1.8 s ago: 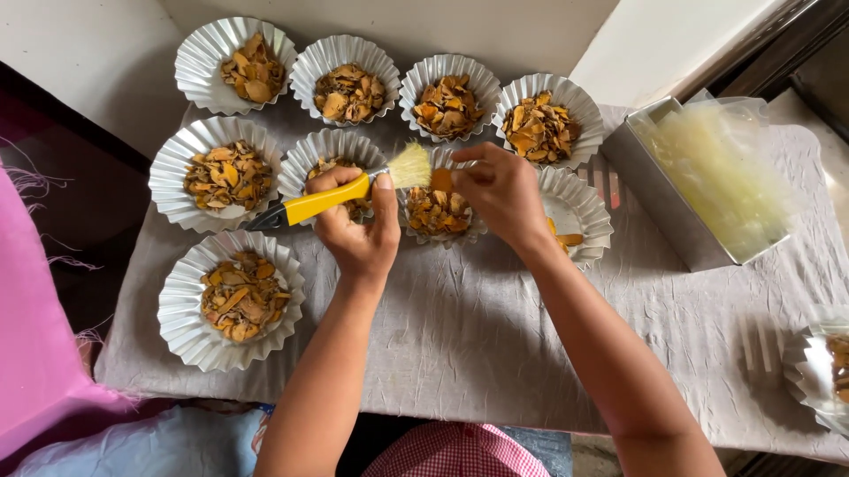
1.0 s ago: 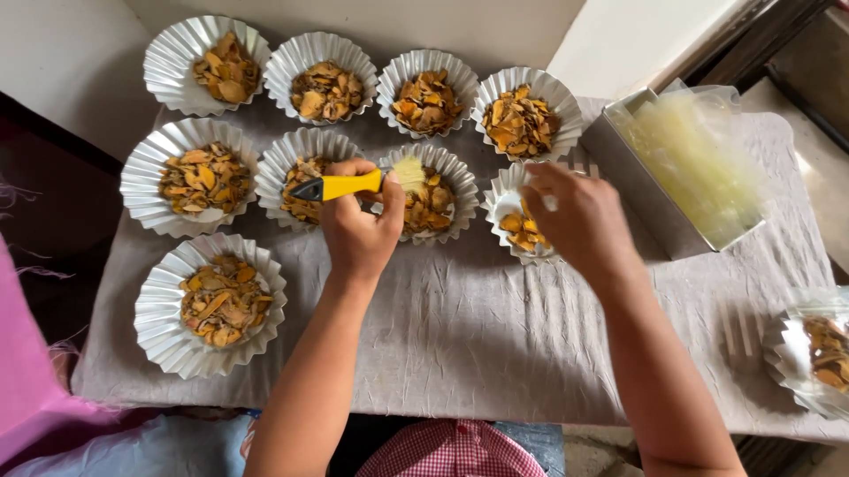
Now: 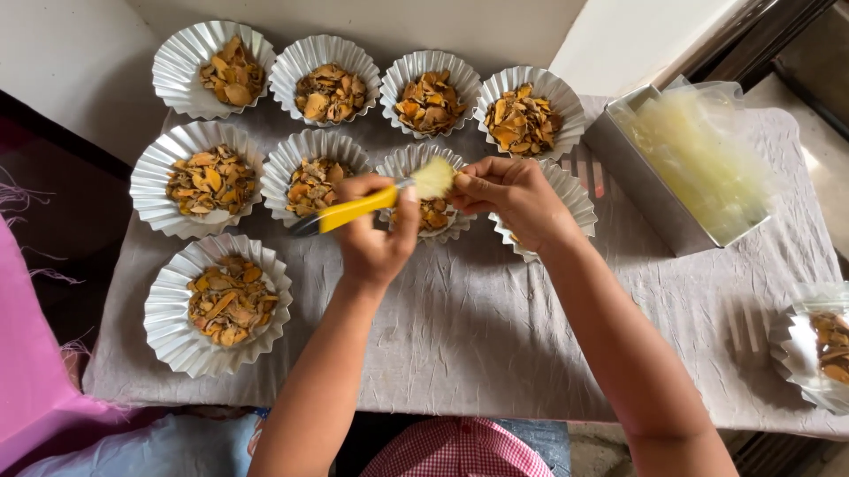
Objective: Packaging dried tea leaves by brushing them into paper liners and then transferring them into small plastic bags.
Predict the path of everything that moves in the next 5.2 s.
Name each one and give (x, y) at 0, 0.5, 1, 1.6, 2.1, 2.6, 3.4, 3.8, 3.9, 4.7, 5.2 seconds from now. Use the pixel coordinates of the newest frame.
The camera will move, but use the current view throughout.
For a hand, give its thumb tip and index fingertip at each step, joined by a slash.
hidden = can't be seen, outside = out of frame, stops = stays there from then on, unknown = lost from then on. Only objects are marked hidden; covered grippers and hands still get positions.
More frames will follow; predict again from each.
yellow-handled brush: (371, 203) (346, 191) (346, 187) (378, 189) (349, 188) (343, 185) (362, 178) (444, 215) (464, 225) (429, 198) (427, 195)
fluted silver liner cup: (547, 211) (547, 211) (547, 211) (547, 211) (547, 211) (547, 211) (547, 211) (547, 211) (591, 229) (614, 226) (614, 226)
left hand: (402, 189)/(385, 183) (381, 173)/(365, 169) (381, 172)/(364, 168) (411, 182)/(395, 177) (383, 170)/(363, 164) (376, 167)/(355, 161) (399, 171)/(381, 164) (472, 215)/(463, 206) (491, 225)/(483, 215) (462, 192)/(444, 179) (471, 191)/(456, 180)
right hand: (460, 179)/(459, 179) (513, 209)/(515, 197) (428, 191)/(428, 188) (491, 169)/(488, 161) (483, 202)/(479, 183) (428, 200)/(425, 194) (523, 219)/(522, 207) (582, 258)/(585, 248) (596, 256)/(600, 245) (492, 236)/(491, 221) (521, 201)/(515, 190)

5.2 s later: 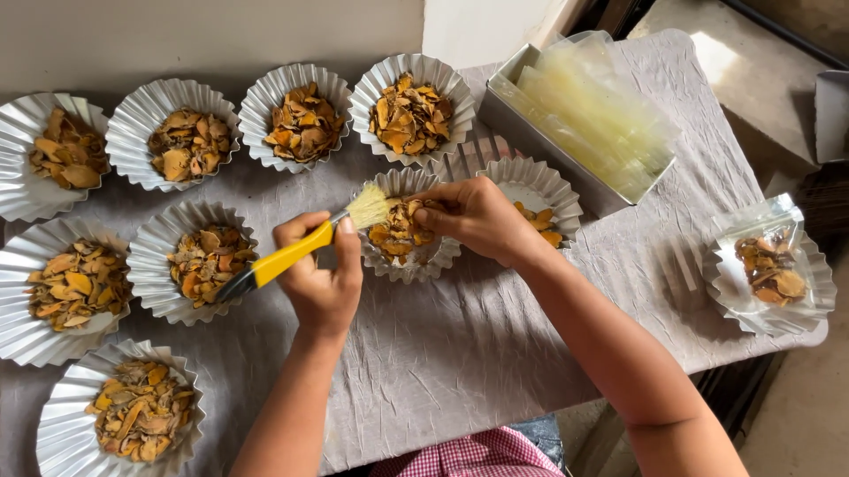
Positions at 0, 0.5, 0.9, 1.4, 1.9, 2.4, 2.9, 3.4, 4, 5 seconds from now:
yellow-handled brush: (305, 245) (317, 257) (328, 255) (299, 258) (305, 254) (312, 256) (308, 254) (301, 251) (307, 243) (308, 247)
dried orange-brown slice: (417, 209) (439, 201) hidden hidden hidden hidden hidden hidden hidden hidden
dried orange-brown slice: hidden hidden hidden hidden hidden hidden hidden (386, 220) (407, 197) hidden
left hand: (354, 226)/(334, 218) (364, 239)/(343, 232) (367, 234)/(346, 228) (336, 231)/(312, 223) (340, 231)/(316, 222) (358, 235)/(339, 227) (342, 227)/(322, 220) (335, 224)/(313, 216) (346, 227)/(329, 219) (342, 226)/(324, 216)
right hand: (412, 220)/(407, 206) (451, 202)/(439, 192) (511, 219)/(505, 193) (386, 230)/(385, 223) (382, 236)/(384, 225) (427, 215)/(419, 202) (486, 223)/(481, 202) (389, 229)/(384, 209) (415, 210)/(411, 192) (399, 233)/(392, 225)

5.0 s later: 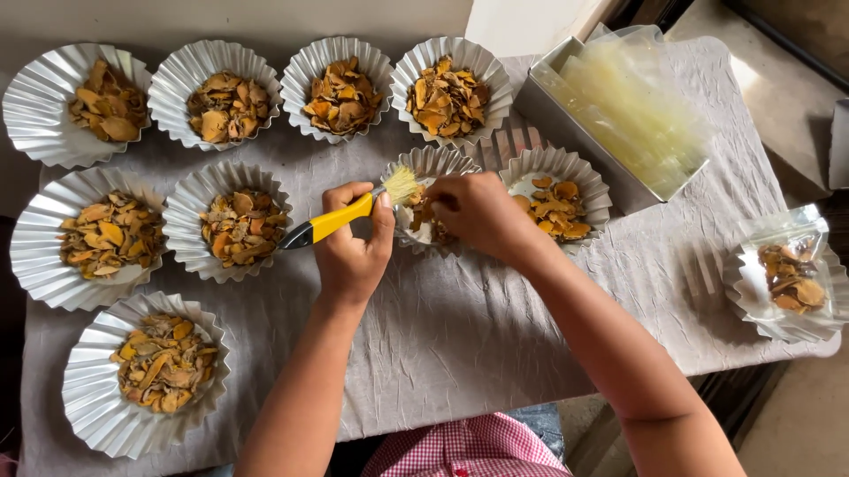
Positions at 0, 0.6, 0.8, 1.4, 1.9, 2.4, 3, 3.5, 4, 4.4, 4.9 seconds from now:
yellow-handled brush: (349, 213) (362, 216) (365, 213) (370, 227) (362, 222) (395, 240) (364, 224) (366, 226) (374, 222) stops
dried orange-brown slice: (423, 199) (480, 190) hidden hidden hidden hidden hidden hidden hidden hidden hidden
dried orange-brown slice: hidden hidden hidden hidden hidden hidden hidden hidden (477, 204) (578, 205) hidden
left hand: (383, 197)/(367, 185) (399, 204)/(385, 194) (402, 200)/(387, 188) (413, 214)/(397, 200) (402, 208)/(385, 195) (431, 220)/(417, 210) (405, 208)/(388, 193) (408, 209)/(391, 193) (418, 211)/(405, 200) (419, 207)/(406, 193) (415, 210)/(400, 192)
right hand: (432, 211)/(426, 204) (492, 193)/(491, 174) (548, 212)/(541, 192) (515, 228)/(513, 201) (464, 241)/(461, 233) (480, 206)/(476, 190) (477, 234)/(468, 212) (452, 224)/(452, 219) (483, 199)/(472, 188) (579, 217)/(574, 206) (474, 246)/(463, 232)

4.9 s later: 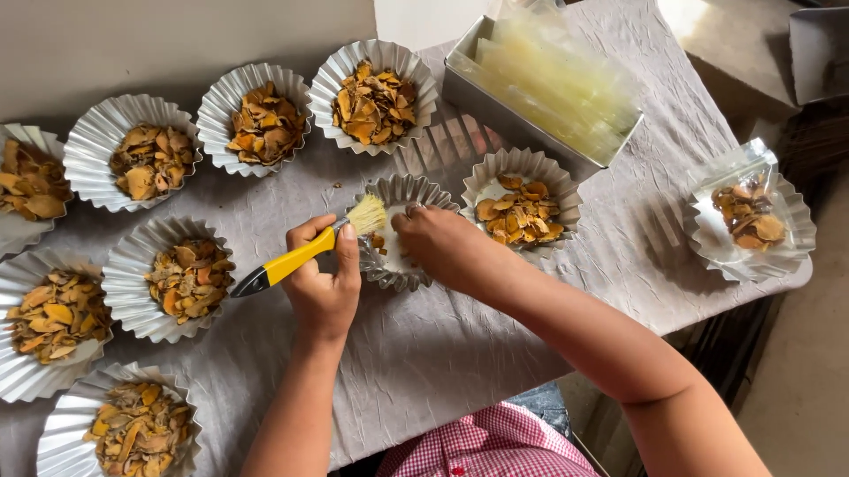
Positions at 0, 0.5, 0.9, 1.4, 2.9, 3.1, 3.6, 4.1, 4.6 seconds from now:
yellow-handled brush: (310, 249) (287, 247) (290, 249) (301, 260) (317, 252) (315, 254) (296, 256) (313, 254) (276, 253)
left hand: (347, 230)/(328, 215) (330, 226)/(311, 215) (334, 229)/(313, 217) (340, 240)/(323, 229) (355, 235)/(337, 217) (353, 233)/(334, 218) (339, 235)/(324, 224) (354, 233)/(335, 220) (289, 246)/(272, 241)
right hand: (427, 248)/(413, 236) (377, 247)/(378, 240) (409, 247)/(402, 247) (400, 215)/(395, 201) (399, 260)/(401, 246) (414, 247)/(410, 251) (431, 229)/(433, 211) (451, 231)/(438, 213) (353, 264)/(350, 264)

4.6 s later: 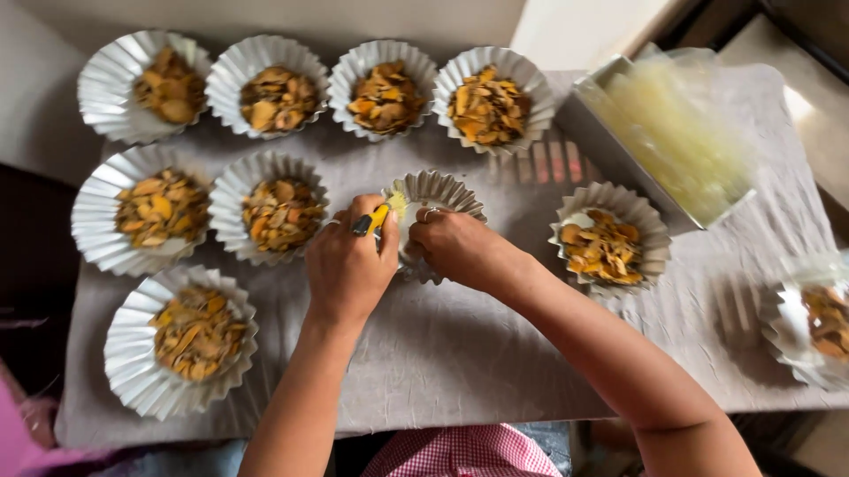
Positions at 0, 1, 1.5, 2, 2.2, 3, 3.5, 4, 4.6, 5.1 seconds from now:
yellow-handled brush: (379, 215) (320, 252) (361, 247) (355, 244) (355, 248) (184, 307) (199, 299) (225, 270) (239, 203) (234, 192)
fluted silver liner cup: (431, 227) (431, 227) (401, 230) (402, 223) (407, 222) (428, 197) (432, 198) (432, 198) (432, 198) (399, 263)
fluted silver liner cup: (609, 240) (609, 240) (579, 239) (545, 202) (546, 199) (526, 203) (526, 203) (535, 198) (545, 197) (545, 197)
left hand: (392, 212)/(380, 202) (357, 236)/(345, 227) (387, 235)/(376, 223) (388, 230)/(376, 216) (391, 233)/(379, 216) (222, 267)/(193, 254) (227, 262)/(198, 250) (236, 245)/(220, 213) (203, 202)/(257, 152) (309, 229)/(326, 206)
right hand: (429, 248)/(426, 247) (550, 231)/(541, 216) (534, 287)/(529, 258) (520, 250)/(505, 228) (500, 263)/(499, 226) (411, 254)/(408, 223) (269, 256)/(287, 232) (520, 235)/(522, 201) (569, 265)/(565, 229) (444, 328)/(431, 316)

